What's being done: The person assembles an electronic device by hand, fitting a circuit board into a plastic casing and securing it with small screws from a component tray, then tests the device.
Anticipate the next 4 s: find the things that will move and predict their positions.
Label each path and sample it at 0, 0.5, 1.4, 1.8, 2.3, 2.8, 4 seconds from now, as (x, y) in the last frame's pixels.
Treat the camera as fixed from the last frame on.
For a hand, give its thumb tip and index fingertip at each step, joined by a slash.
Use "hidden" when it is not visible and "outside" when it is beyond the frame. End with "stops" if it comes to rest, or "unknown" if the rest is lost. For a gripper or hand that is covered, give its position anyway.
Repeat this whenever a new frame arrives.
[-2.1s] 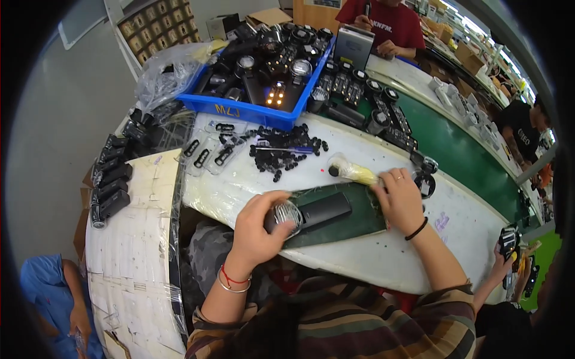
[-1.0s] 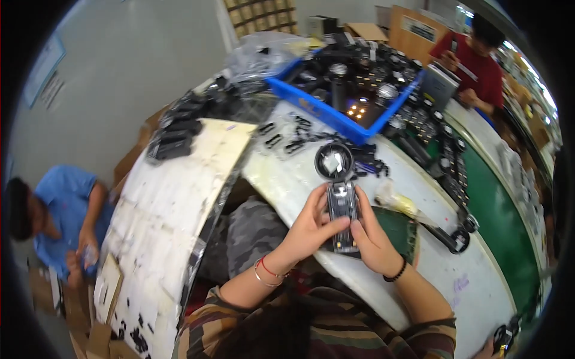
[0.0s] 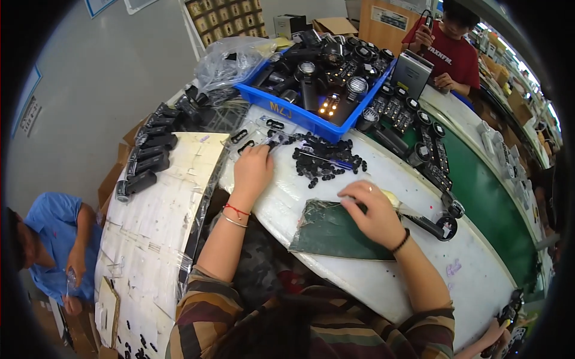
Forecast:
black handheld fan: (350, 99) (350, 99) (350, 99) (350, 99) (353, 101) (373, 183) (333, 228)
clear plastic cover with black insert: (271, 144) (344, 237) (340, 231) (345, 228) (344, 231) (343, 232) hidden
small black button strip: hidden (324, 171) (345, 235) (345, 234) (339, 236) hidden hidden
left hand: (269, 157)/(269, 149) (328, 247)/(338, 239) (336, 245)/(341, 219) (335, 167)/(334, 151) (353, 95)/(371, 84) (344, 177)/(331, 142) (323, 210)/(331, 209)
right hand: (344, 202)/(341, 197) (331, 181)/(328, 173) (360, 241)/(356, 235) (354, 249)/(355, 238) (348, 251)/(351, 241) (388, 221)/(374, 193) (340, 248)/(339, 215)

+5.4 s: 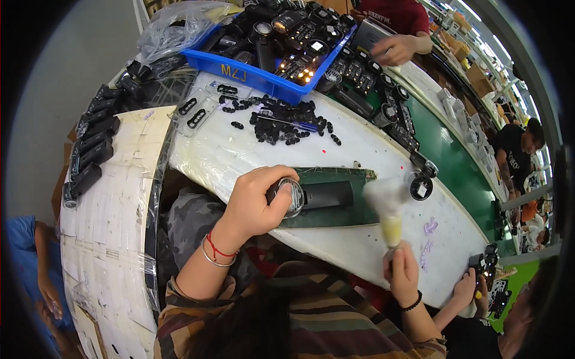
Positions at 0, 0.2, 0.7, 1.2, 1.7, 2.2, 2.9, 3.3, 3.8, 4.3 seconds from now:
hammer with tape-wrapped head: (391, 226) (376, 220) (361, 207) (351, 214) (368, 221) (372, 160) stops
black handheld fan: (312, 196) (310, 195) (307, 193) (303, 196) (311, 198) (312, 199) (300, 170) (290, 190) (79, 222) (79, 203)
left hand: (282, 186)/(292, 177) (282, 185)/(290, 178) (288, 184)/(292, 178) (288, 183)/(292, 178) (288, 184)/(293, 179) (283, 185)/(292, 177) (303, 196)/(279, 157) (310, 224)/(264, 169) (85, 203)/(81, 212) (178, 122)/(161, 102)
right hand: (393, 250)/(383, 243) (382, 243)/(381, 226) (370, 233)/(369, 214) (365, 235)/(363, 218) (380, 240)/(381, 224) (366, 199)/(374, 169) (311, 173)/(299, 148) (299, 193)/(294, 162) (308, 209)/(299, 185) (306, 193)/(301, 182)

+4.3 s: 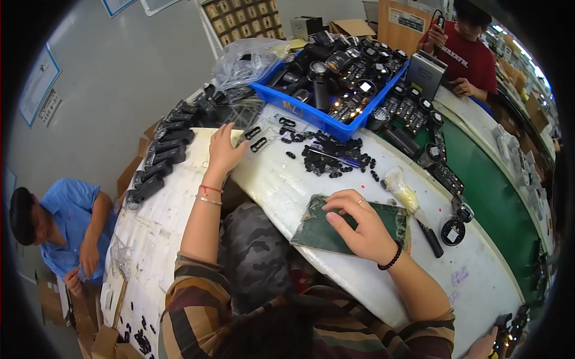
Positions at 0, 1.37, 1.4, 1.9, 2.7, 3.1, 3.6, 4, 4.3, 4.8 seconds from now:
black handheld fan: (356, 100) (356, 100) (356, 100) (356, 100) (355, 97) (356, 111) (336, 225) (332, 225) (330, 225) (335, 223)
clear plastic cover with black insert: (259, 144) (332, 229) (332, 229) (329, 228) (330, 227) (346, 222) hidden hidden hidden hidden
small black button strip: hidden (337, 228) (338, 228) (334, 229) (332, 227) (348, 222) hidden hidden hidden hidden
left hand: (244, 144)/(230, 125) (331, 237)/(343, 215) (331, 237)/(343, 215) (329, 239)/(343, 215) (367, 98)/(359, 76) (357, 135)/(328, 82) (307, 203)/(313, 200) stops
right hand: (330, 218)/(328, 209) (353, 237)/(349, 229) (354, 236)/(350, 228) (350, 241)/(342, 232) (343, 246)/(340, 234) (365, 228)/(390, 187) (339, 245)/(336, 208) (334, 244)/(330, 209) (332, 247)/(329, 208) (420, 224)/(424, 206)

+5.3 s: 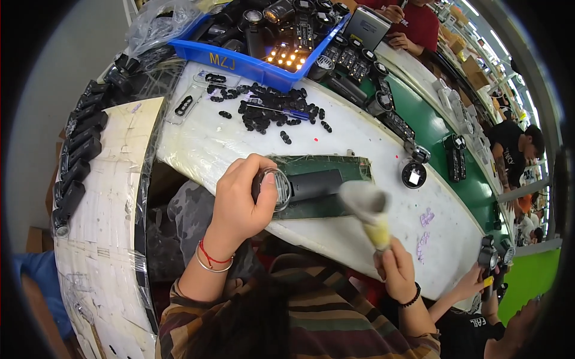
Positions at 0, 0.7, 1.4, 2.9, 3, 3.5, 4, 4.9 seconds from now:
hammer with tape-wrapped head: (377, 232) (353, 203) (347, 196) (368, 148) stops
black handheld fan: (301, 188) (296, 187) (293, 187) (308, 158) (308, 160) (74, 229) (59, 224) (61, 221)
clear plastic cover with black insert: (184, 105) (184, 105) (184, 105) (184, 105) (184, 105) (184, 105) (184, 105) (294, 167)
left hand: (271, 177)/(270, 168) (278, 178)/(275, 171) (273, 175)/(273, 169) (313, 196)/(289, 142) (311, 196)/(287, 143) (83, 210)/(77, 220) (60, 214)/(56, 230) (279, 178)/(279, 144)
right hand: (381, 250)/(372, 235) (374, 224)/(367, 211) (369, 210)/(364, 200) (306, 170)/(289, 152) (304, 174)/(290, 149) (323, 157)/(305, 151) (309, 163)/(294, 174) (300, 139)/(301, 136)

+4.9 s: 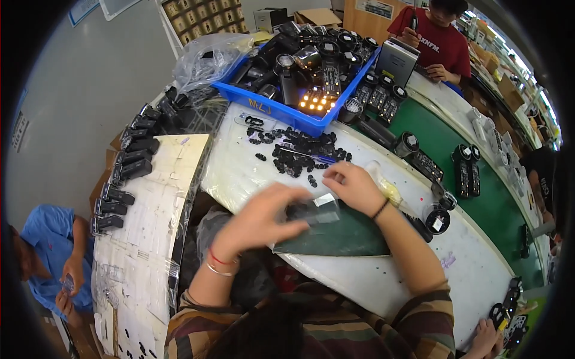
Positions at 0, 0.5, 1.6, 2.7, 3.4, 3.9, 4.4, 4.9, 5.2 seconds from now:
hammer with tape-wrapped head: (391, 193) (391, 193) (391, 193) (391, 193) (391, 193) (386, 190) (371, 272) (383, 259) (364, 254)
black handheld fan: (330, 72) (330, 72) (327, 70) (301, 224) (302, 229) (305, 233) (304, 229) stops
clear plastic cover with black insert: (312, 210) (316, 231) (309, 234) (307, 243) hidden hidden hidden hidden hidden
small black button strip: (327, 177) (325, 223) (311, 233) hidden hidden hidden hidden hidden hidden
left hand: (298, 219)/(299, 189) (317, 244)/(323, 209) (334, 60)/(317, 38) (269, 229)/(257, 186) (274, 211)/(283, 209) (272, 219)/(281, 214) (278, 215)/(284, 210) stops
right hand: (324, 183)/(327, 179) (328, 226)/(326, 219) (327, 249)/(320, 235) (321, 247)/(323, 201) (319, 246)/(310, 214) (391, 203)/(398, 186) (392, 282)/(389, 267) (388, 266)/(376, 265) (386, 267)/(375, 268)

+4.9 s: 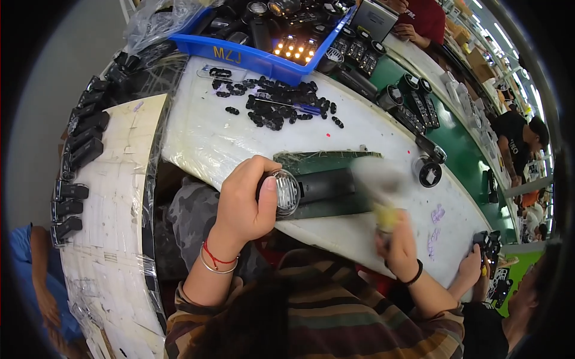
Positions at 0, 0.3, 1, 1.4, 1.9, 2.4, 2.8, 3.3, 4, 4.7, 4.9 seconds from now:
hammer with tape-wrapped head: (386, 215) (366, 212) (359, 230) (351, 201) (390, 158) (386, 151) stops
black handheld fan: (307, 188) (306, 189) (307, 190) (302, 191) (305, 187) (321, 162) (326, 142) (155, 144) (115, 102) (139, 73) (147, 64)
left hand: (272, 179)/(274, 171) (272, 177)/(274, 170) (269, 177)/(273, 171) (269, 176)/(272, 171) (279, 182)/(272, 168) (265, 124)/(295, 105) (336, 193)/(322, 133) (180, 170)/(157, 140) (131, 107)/(121, 112) (168, 46)/(148, 46) (232, 27)/(222, 20)
right hand: (393, 222)/(377, 222) (391, 223)/(376, 225) (369, 236)/(365, 241) (370, 209)/(367, 224) (399, 180)/(400, 176) (312, 186)/(323, 138) (333, 148)/(311, 144) (333, 146)/(319, 142) (313, 166)/(305, 171) (308, 182)/(305, 181) (306, 184)/(301, 185)

